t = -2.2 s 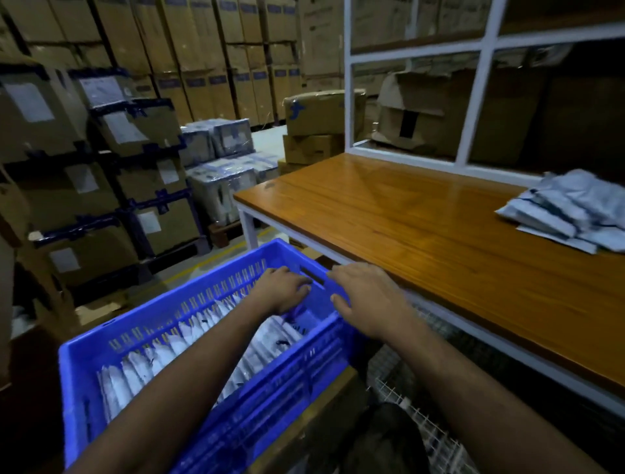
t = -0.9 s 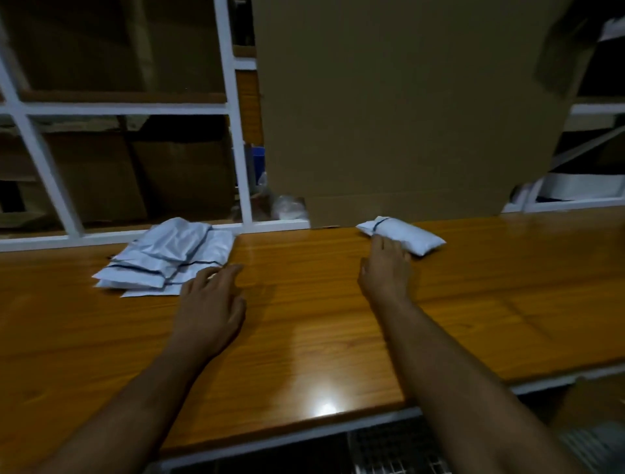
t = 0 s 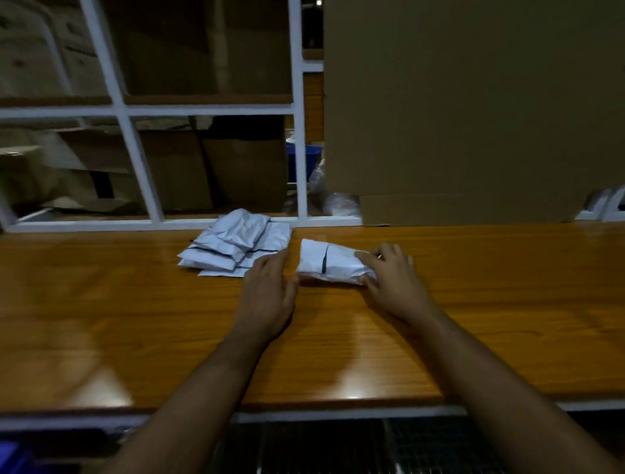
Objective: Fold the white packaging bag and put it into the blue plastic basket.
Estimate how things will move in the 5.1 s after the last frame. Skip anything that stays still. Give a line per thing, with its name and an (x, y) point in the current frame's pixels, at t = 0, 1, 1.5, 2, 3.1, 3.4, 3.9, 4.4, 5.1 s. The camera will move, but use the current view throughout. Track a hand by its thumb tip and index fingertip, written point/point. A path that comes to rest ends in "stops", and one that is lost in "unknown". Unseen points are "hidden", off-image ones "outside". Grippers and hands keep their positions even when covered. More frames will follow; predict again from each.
white packaging bag: (337, 263) (286, 309) (282, 307) (284, 309) (291, 309) (293, 310) (298, 308) (288, 307) (287, 306)
left hand: (294, 273)/(288, 246) (234, 284)/(240, 275) (246, 299)/(243, 283) (251, 292)/(253, 278) (282, 300)/(281, 282) (291, 289)/(292, 287) (299, 290)/(299, 280) (311, 296)/(304, 283) (309, 306)/(303, 285)
right hand: (364, 277)/(357, 253) (261, 292)/(267, 278) (277, 279)/(279, 282) (275, 290)/(283, 270) (310, 291)/(308, 285) (313, 302)/(311, 281) (317, 326)/(318, 280) (333, 307)/(326, 286) (309, 269)/(307, 255)

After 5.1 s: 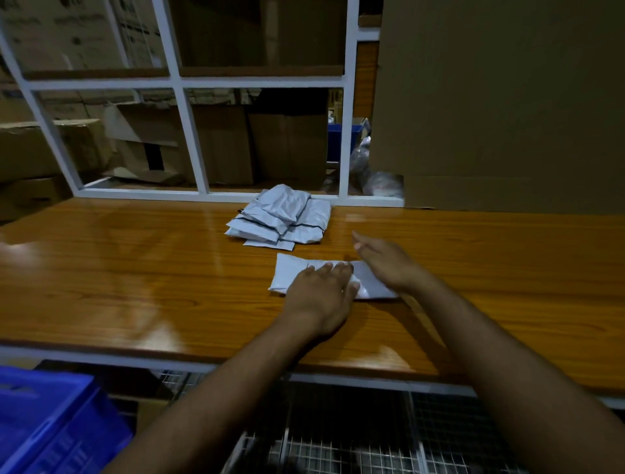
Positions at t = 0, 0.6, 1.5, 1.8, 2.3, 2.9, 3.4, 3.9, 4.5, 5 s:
white packaging bag: (334, 278) (330, 284) (320, 290) (331, 290) (328, 288) (328, 293) (320, 293) (329, 294) (343, 300) (335, 302)
left hand: (354, 281)/(348, 260) (327, 275)/(328, 248) (286, 290)/(295, 271) (273, 277)/(280, 262) (278, 281)/(281, 264) (284, 269)/(285, 258) (300, 269)/(296, 252) (308, 275)/(308, 261) (294, 283)/(276, 222) (287, 282)/(297, 273)
right hand: (355, 244)/(352, 232) (343, 257)/(344, 245) (318, 261)/(325, 230) (297, 270)/(311, 249) (293, 268)/(308, 239) (306, 273)/(316, 254) (330, 273)/(338, 258) (347, 276)/(353, 259) (366, 300)/(356, 248) (339, 296)/(340, 298)

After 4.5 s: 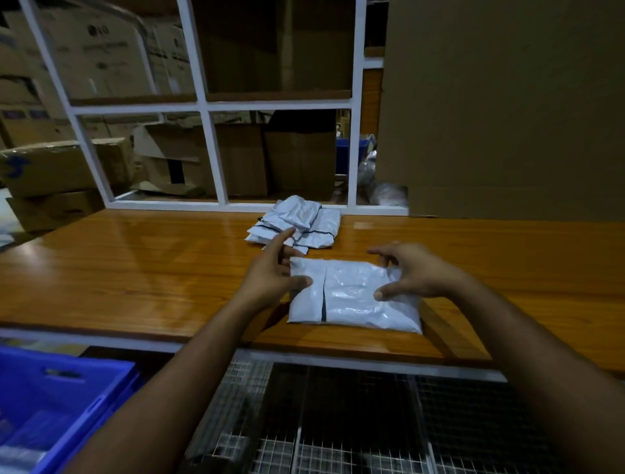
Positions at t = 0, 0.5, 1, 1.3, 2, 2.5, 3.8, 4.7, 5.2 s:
white packaging bag: (353, 294) (346, 296) (350, 297) (348, 298) (342, 297) (349, 298) (129, 381) (25, 449) (45, 457)
left hand: (311, 279)/(294, 226) (304, 279)/(312, 273) (297, 278)/(301, 270) (305, 284)/(306, 270) (323, 284)/(321, 270) (346, 283)/(346, 270) (91, 399)/(124, 361) (8, 447)/(43, 427) (59, 434)/(54, 430)
right hand: (374, 293)/(364, 249) (351, 289)/(351, 292) (315, 279)/(320, 263) (320, 277)/(332, 258) (350, 273)/(350, 252) (358, 290)/(353, 269) (202, 345)/(192, 332) (47, 424)/(49, 394) (46, 422)/(53, 391)

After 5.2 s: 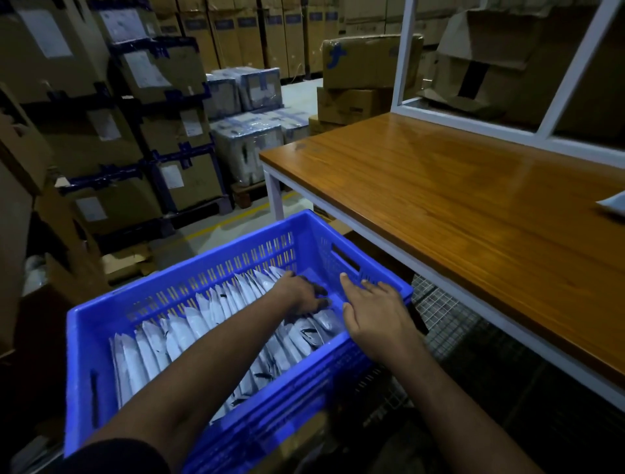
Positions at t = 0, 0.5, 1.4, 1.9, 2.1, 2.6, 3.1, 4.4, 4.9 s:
left hand: (328, 301)/(321, 293) (328, 300)/(322, 287) outside outside outside outside outside outside outside
right hand: (347, 302)/(346, 274) (341, 301)/(346, 266) outside outside outside outside outside outside outside

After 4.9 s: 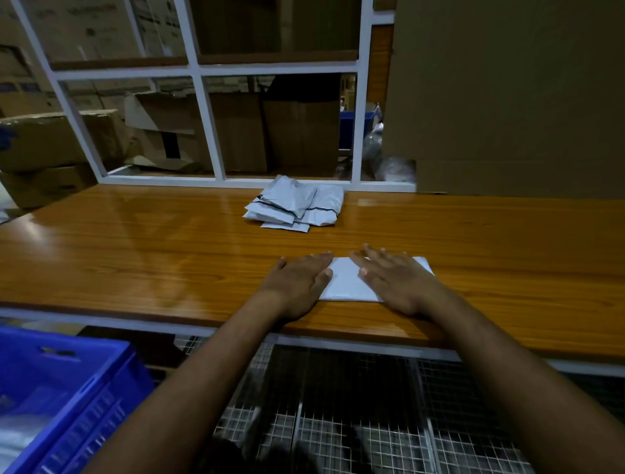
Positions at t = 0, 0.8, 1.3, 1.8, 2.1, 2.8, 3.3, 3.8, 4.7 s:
white packaging bag: (353, 279) (367, 277) (371, 278) (370, 276) (374, 278) (364, 278) (362, 278) (362, 293) (365, 284)
left hand: (329, 268)/(331, 251) (353, 270)/(350, 255) (353, 273)/(343, 254) (356, 271)/(356, 252) (358, 274)/(358, 255) (335, 266)/(337, 253) (334, 271)/(311, 249) (319, 342)/(324, 281) (300, 246)/(289, 227)
right hand: (361, 269)/(354, 249) (367, 276)/(367, 253) (394, 265)/(398, 250) (383, 272)/(386, 250) (396, 269)/(409, 248) (386, 268)/(378, 253) (395, 267)/(418, 246) (397, 295)/(387, 271) (429, 254)/(442, 236)

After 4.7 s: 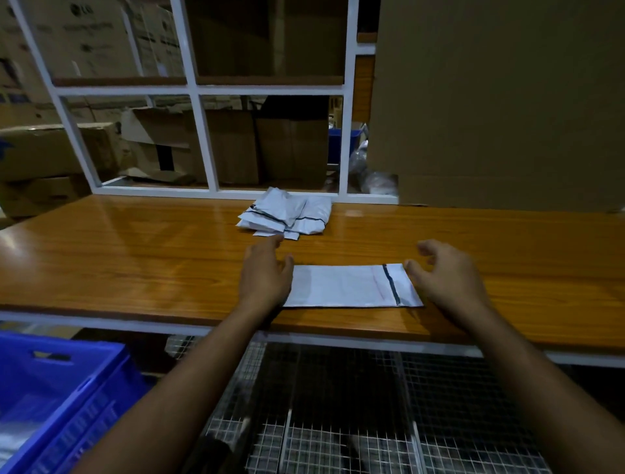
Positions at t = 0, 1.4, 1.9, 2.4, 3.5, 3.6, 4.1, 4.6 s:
white packaging bag: (350, 285) (340, 287) (341, 287) (262, 318) (6, 412) (18, 420) (40, 426) (20, 428)
left hand: (290, 251)/(281, 234) (311, 280)/(299, 260) (316, 288)/(298, 256) (251, 333)/(263, 310) outside/(23, 407) (1, 427)/(30, 409) (20, 428)/(54, 406) (21, 382)/(44, 356)
right hand: (406, 258)/(419, 241) (358, 274)/(371, 260) (369, 274)/(390, 259) (318, 284)/(321, 292) (42, 388)/(47, 362) (49, 387)/(52, 368) (51, 389)/(53, 375) (41, 354)/(40, 325)

